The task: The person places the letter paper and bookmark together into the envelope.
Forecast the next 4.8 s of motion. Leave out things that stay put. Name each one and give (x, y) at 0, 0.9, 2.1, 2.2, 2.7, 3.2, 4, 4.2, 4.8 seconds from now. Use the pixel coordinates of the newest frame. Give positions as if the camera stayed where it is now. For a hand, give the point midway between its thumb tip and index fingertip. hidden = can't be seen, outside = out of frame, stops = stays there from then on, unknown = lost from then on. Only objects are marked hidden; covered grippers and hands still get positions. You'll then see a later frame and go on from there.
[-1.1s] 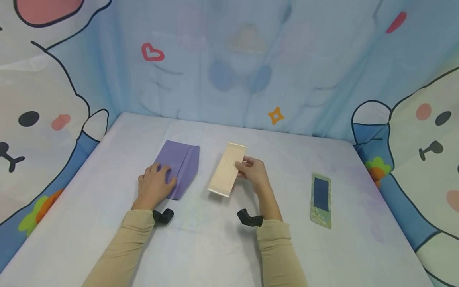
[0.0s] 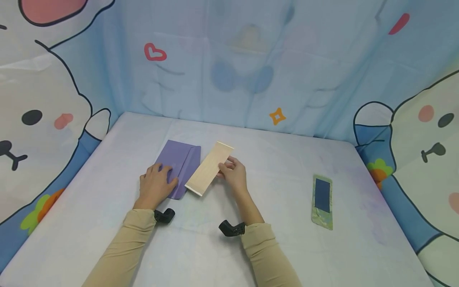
cream folded letter paper: (209, 168) (199, 174) (190, 172) (190, 172) (190, 172) (188, 176) (186, 171) stops
right hand: (236, 160) (228, 164) (204, 180) (203, 182) (202, 185) (201, 189) (196, 188) stops

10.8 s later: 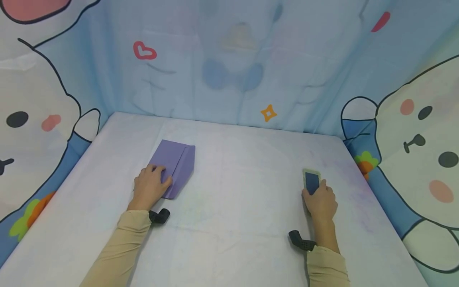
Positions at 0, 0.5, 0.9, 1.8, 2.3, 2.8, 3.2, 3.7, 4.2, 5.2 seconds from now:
purple envelope: (169, 168) (168, 168) (168, 168) (168, 167) (169, 168) (168, 168) (168, 168) (172, 168) (176, 168) (187, 165)
green and navy bookmark: (312, 189) (312, 189) (311, 195) (307, 197) (301, 195) (293, 190) (290, 187) (288, 179) (280, 171) (272, 165)
right hand: (326, 184) (326, 181) (326, 183) (324, 186) (318, 183) (312, 179) (309, 176) (306, 167) (298, 161) (291, 155)

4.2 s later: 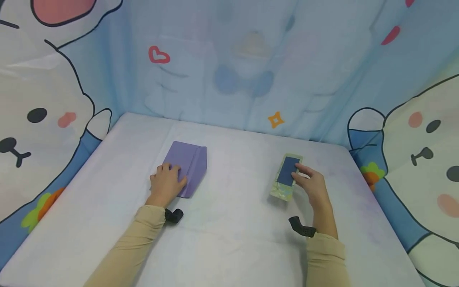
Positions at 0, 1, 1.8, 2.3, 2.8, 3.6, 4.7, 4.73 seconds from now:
purple envelope: (183, 169) (194, 167) stops
green and navy bookmark: (286, 177) (278, 170) (269, 169) (260, 169) (249, 168) (230, 166) (218, 168) (218, 168)
left hand: (197, 171) (208, 170) stops
right hand: (304, 167) (297, 162) (287, 161) (279, 161) (269, 159) (251, 159) (237, 164) (237, 165)

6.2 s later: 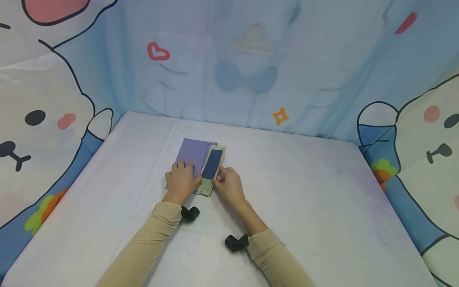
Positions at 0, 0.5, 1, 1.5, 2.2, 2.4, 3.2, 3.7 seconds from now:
green and navy bookmark: (211, 171) (208, 170) (208, 171) (207, 166) (207, 164) (205, 164) (206, 155) hidden
right hand: (230, 171) (228, 173) (227, 171) (227, 160) (235, 139) (232, 139) (228, 152) (230, 142)

